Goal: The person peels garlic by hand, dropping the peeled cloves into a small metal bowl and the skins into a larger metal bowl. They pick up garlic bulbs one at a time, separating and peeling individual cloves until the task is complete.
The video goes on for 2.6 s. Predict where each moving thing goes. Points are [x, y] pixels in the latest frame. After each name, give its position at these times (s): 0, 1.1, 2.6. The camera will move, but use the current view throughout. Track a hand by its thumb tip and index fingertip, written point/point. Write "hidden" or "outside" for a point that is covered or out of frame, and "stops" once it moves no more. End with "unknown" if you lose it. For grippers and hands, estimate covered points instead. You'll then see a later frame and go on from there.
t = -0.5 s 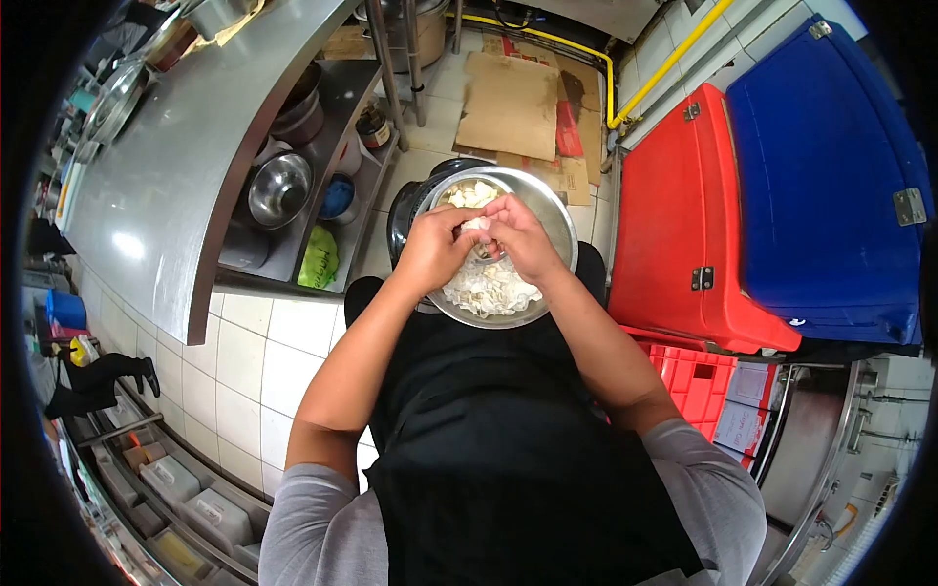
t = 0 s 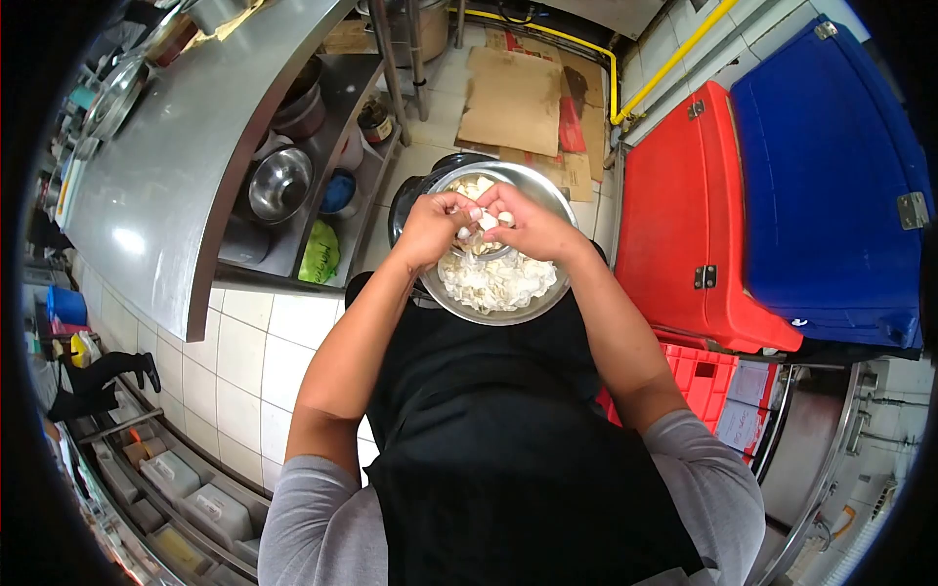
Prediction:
left hand: [480, 213]/[481, 218] [492, 291]/[485, 265] [524, 251]/[518, 226]
right hand: [487, 231]/[481, 209] [543, 208]/[542, 196] [536, 245]/[518, 228]

